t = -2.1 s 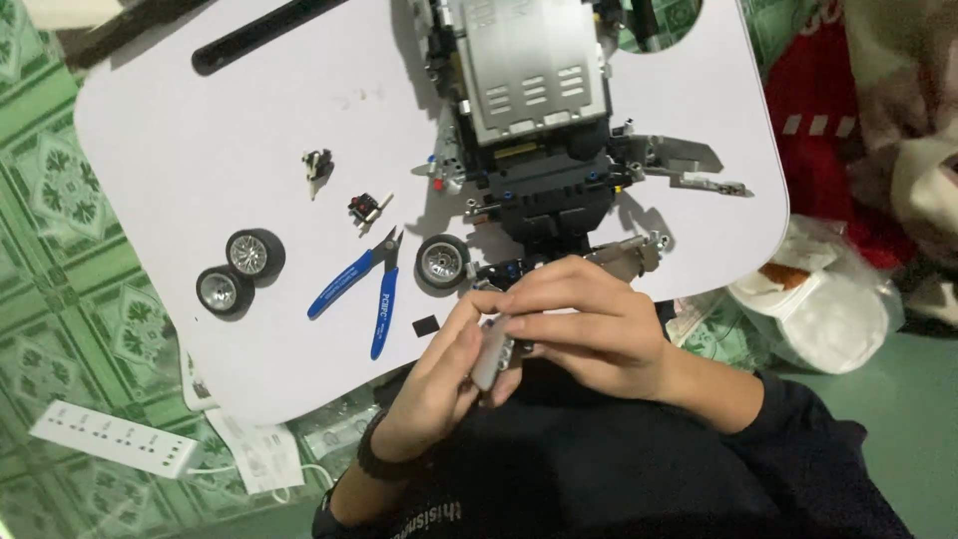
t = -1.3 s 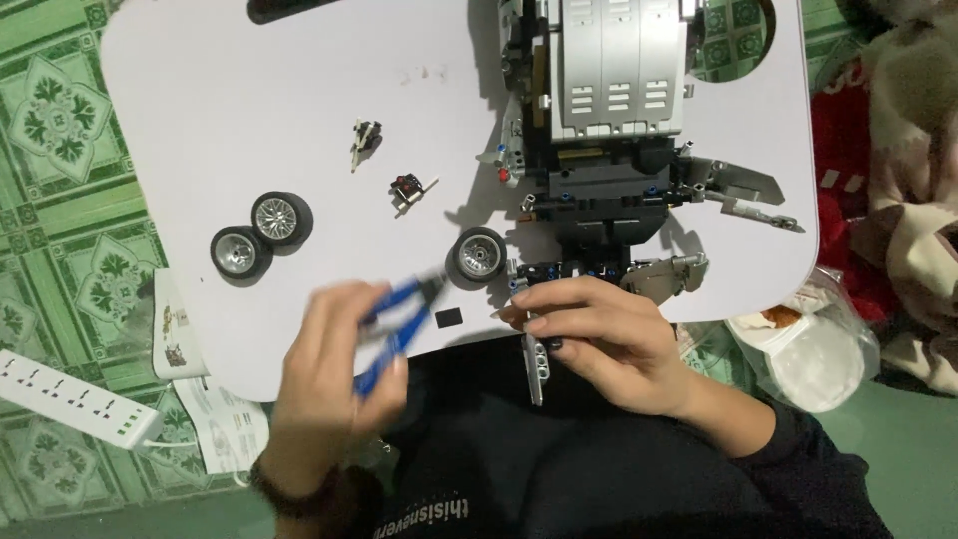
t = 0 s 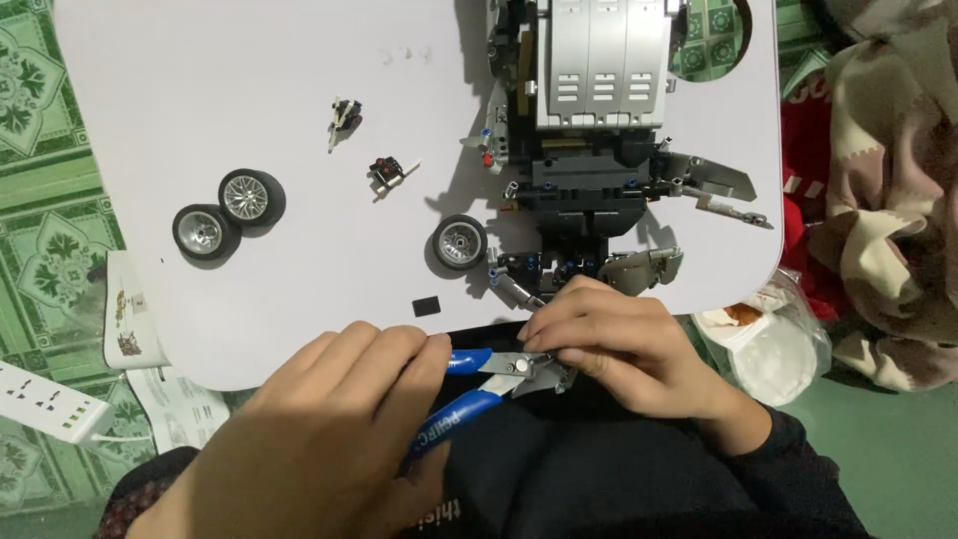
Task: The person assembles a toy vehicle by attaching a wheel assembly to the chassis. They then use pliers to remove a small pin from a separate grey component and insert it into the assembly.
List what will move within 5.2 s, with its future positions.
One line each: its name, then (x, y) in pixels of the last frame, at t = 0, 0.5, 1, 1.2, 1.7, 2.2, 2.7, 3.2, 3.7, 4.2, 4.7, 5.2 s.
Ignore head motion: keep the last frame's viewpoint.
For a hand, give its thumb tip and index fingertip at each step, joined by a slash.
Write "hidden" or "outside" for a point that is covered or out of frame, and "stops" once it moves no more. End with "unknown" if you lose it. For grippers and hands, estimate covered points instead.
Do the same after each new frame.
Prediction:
blue-handled pliers: (479, 383) (464, 380) (426, 372) (431, 382) (338, 306) (471, 402) (466, 400) (476, 397) (493, 384) (490, 394) stops
grey toy panel piece: (549, 374) (546, 384) (549, 369) (556, 373) (564, 379) (542, 373) (570, 397) (550, 386) (567, 367) (576, 373) (565, 372) (567, 385)
left hand: (448, 446)/(444, 345) (420, 436)/(445, 353) (374, 432)/(403, 343) (378, 444)/(407, 351) (333, 350)/(305, 296) (436, 468)/(436, 359) (433, 469)/(430, 353) (447, 459)/(442, 348) (453, 398)/(463, 324) (447, 437)/(461, 336) (443, 422)/(461, 322) (446, 438)/(464, 331)
right hand: (559, 361)/(537, 354) (562, 363)/(537, 361) (568, 343)/(547, 340) (571, 342)/(547, 344) (569, 346)/(542, 351) (561, 355)/(539, 348) (580, 361)/(562, 366) (564, 363)/(543, 355) (575, 354)/(546, 336) (586, 338)/(560, 340) (579, 343)/(554, 342) (581, 354)/(557, 358)

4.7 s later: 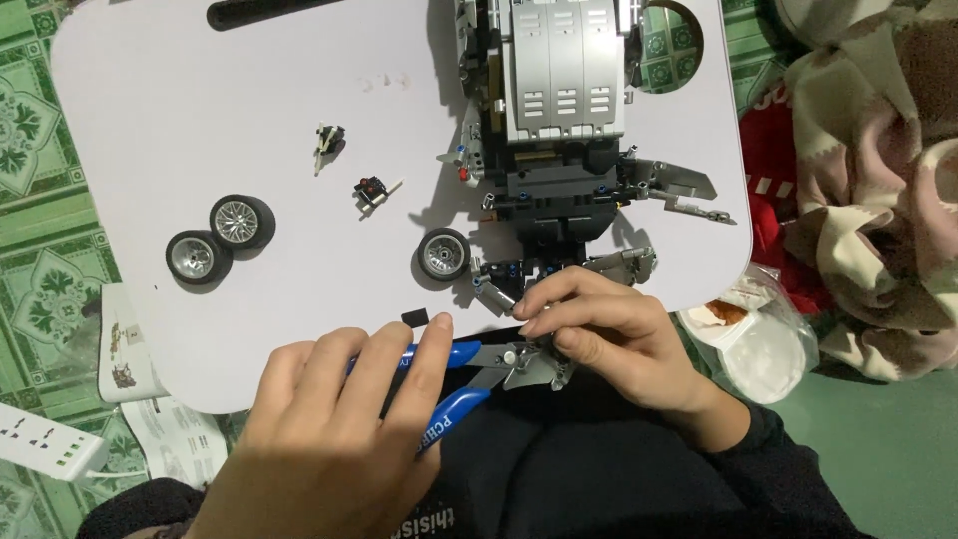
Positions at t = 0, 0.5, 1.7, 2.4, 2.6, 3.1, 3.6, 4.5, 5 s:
grey toy panel piece: (542, 367) (545, 378) (547, 386) (541, 385) (541, 385) (542, 385) (541, 383) (539, 366) (550, 359)
left hand: (428, 421)/(439, 322) (432, 438)/(443, 331) (419, 429)/(446, 334) (415, 435)/(443, 334) (412, 428)/(443, 338) (406, 455)/(437, 336) (427, 449)/(435, 326) (441, 409)/(432, 310) (440, 436)/(437, 319)
right hand: (554, 338)/(531, 339) (556, 349)/(534, 354) (556, 353)/(534, 355) (555, 357)/(533, 359) (554, 355)/(531, 358) (556, 357)/(534, 359) (555, 354)/(531, 356) (548, 343)/(523, 336) (562, 343)/(535, 338)

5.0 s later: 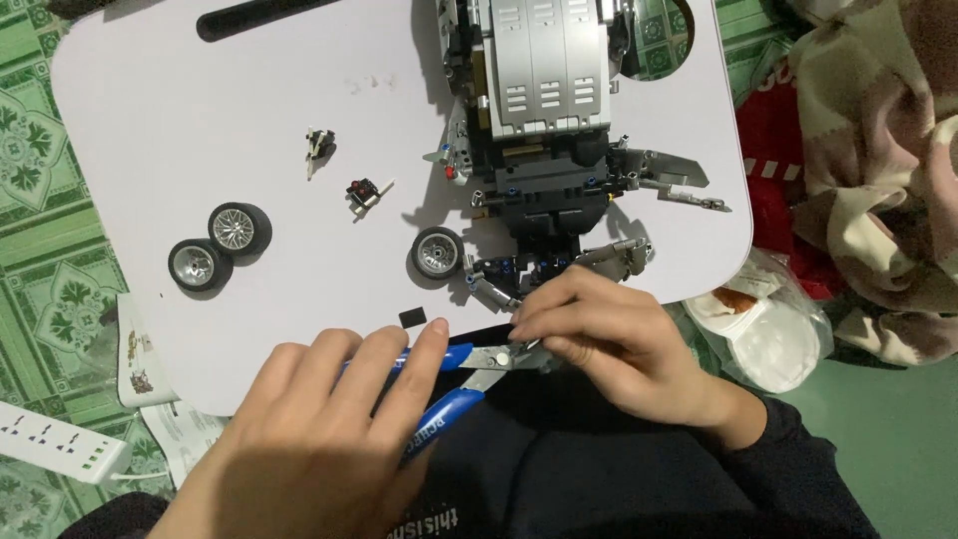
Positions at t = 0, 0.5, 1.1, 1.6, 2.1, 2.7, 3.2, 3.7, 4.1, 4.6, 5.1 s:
blue-handled pliers: (461, 379) (457, 379) (468, 385) (462, 395) (446, 401) (334, 235) stops
grey toy panel piece: (539, 356) (536, 364) (540, 377) (540, 390) (542, 390) (536, 379) (531, 360) (530, 352) (531, 356) (532, 372) (544, 390)
small black and red assembly with white axle: (362, 193) (362, 193) (362, 193) (362, 193) (362, 193) (376, 187) (401, 185) stops
left hand: (433, 436)/(425, 319) (425, 449)/(425, 320) (411, 404)/(432, 329) (416, 441)/(438, 332) (380, 477)/(416, 344) (369, 260)/(307, 208) (493, 348)/(499, 334) (496, 340)/(498, 326) (490, 347)/(494, 339) (472, 343)/(474, 345) (370, 270)/(305, 217)
right hand: (552, 340)/(524, 336) (554, 339)/(529, 339) (555, 348)/(533, 353) (550, 360)/(528, 369) (549, 361)/(524, 371) (540, 338)/(512, 337) (534, 336)/(509, 325) (531, 330)/(510, 312) (532, 336)/(508, 321) (544, 339)/(522, 346) (552, 348)/(541, 366)

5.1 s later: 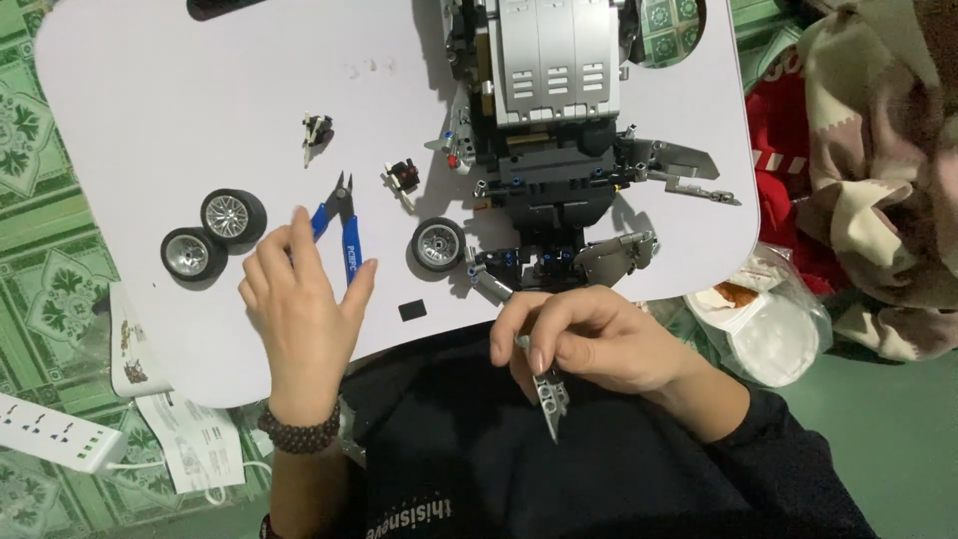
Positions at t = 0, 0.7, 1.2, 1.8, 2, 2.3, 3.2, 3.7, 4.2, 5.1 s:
blue-handled pliers: (335, 223) (463, 415) (474, 388) (472, 372) (481, 380) (472, 388) (466, 393) (464, 393) stops
grey toy panel piece: (549, 392) (536, 383) (529, 365) (531, 353) (537, 367) (541, 378) (536, 382) stops
left hand: (371, 266)/(305, 212) (441, 417)/(447, 369) (448, 389)/(459, 349) (450, 378)/(460, 324) (447, 389)/(460, 328) (432, 407)/(454, 329) (426, 414)/(447, 340) (410, 404)/(444, 341) (414, 409)/(444, 341) (405, 409)/(435, 343)
right hand: (558, 349)/(547, 368) (545, 352)/(525, 356) (544, 345)/(517, 338) (545, 334)/(513, 320) (551, 341)/(523, 337) (554, 348)/(529, 351) (552, 355)/(529, 354) stops

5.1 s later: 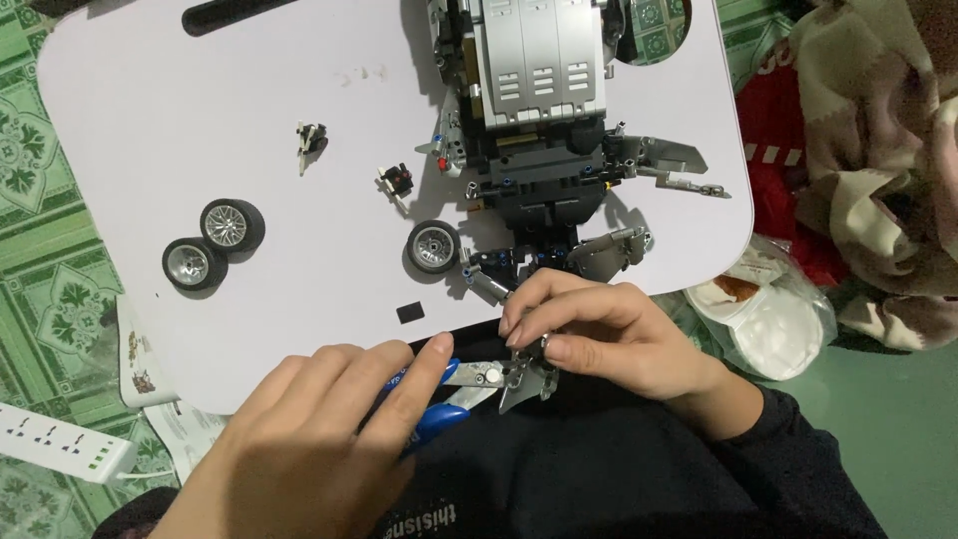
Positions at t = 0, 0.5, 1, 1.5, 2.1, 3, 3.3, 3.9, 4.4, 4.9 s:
blue-handled pliers: (449, 392) (453, 389) (453, 390) (451, 388) (447, 392) (436, 399) (448, 396) (464, 374) (466, 390) (460, 383)
left hand: (400, 407)/(428, 340) (414, 420)/(436, 333) (403, 414)/(435, 336) (398, 409)/(432, 336) (398, 409)/(427, 340) (392, 417)/(424, 348) (412, 405)/(439, 342) (431, 365)/(459, 316) (425, 405)/(455, 326) (441, 352)/(462, 335)
right hand: (547, 354)/(523, 350) (546, 351)/(521, 348) (547, 351)/(521, 349) (547, 355)/(521, 354) (547, 356)/(521, 354) (555, 348)/(532, 350) (549, 351)/(522, 345) (551, 352)/(520, 328) (559, 351)/(534, 348) (558, 345)/(535, 344)

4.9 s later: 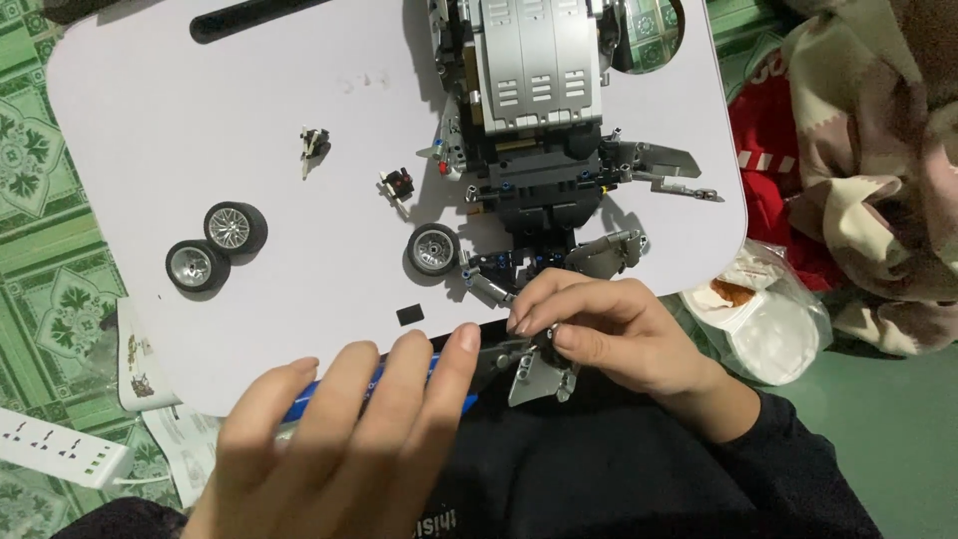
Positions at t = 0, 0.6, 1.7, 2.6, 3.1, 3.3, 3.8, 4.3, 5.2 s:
blue-handled pliers: (460, 377) (450, 377) (480, 387) (475, 409) (491, 399) (494, 404) (485, 409) (479, 407) (461, 367)
grey toy panel piece: (540, 374) (526, 361) (546, 372) (527, 341) (538, 334) (541, 335) (545, 333) (561, 362) (539, 341)
left hand: (441, 347)/(461, 329) (439, 359)/(470, 322) (454, 403)/(480, 329) (470, 432)/(469, 354) (477, 434)/(494, 342) (479, 442)/(495, 348) (479, 446)/(489, 352) (474, 442)/(484, 354) (453, 432)/(472, 330)
right hand: (555, 341)/(533, 340) (552, 342)/(525, 325) (568, 349)/(557, 347) (549, 356)/(542, 356) (574, 331)/(561, 337) (580, 339)/(576, 335) (582, 338)/(571, 323) (587, 340)/(561, 340) (544, 329)/(532, 326)

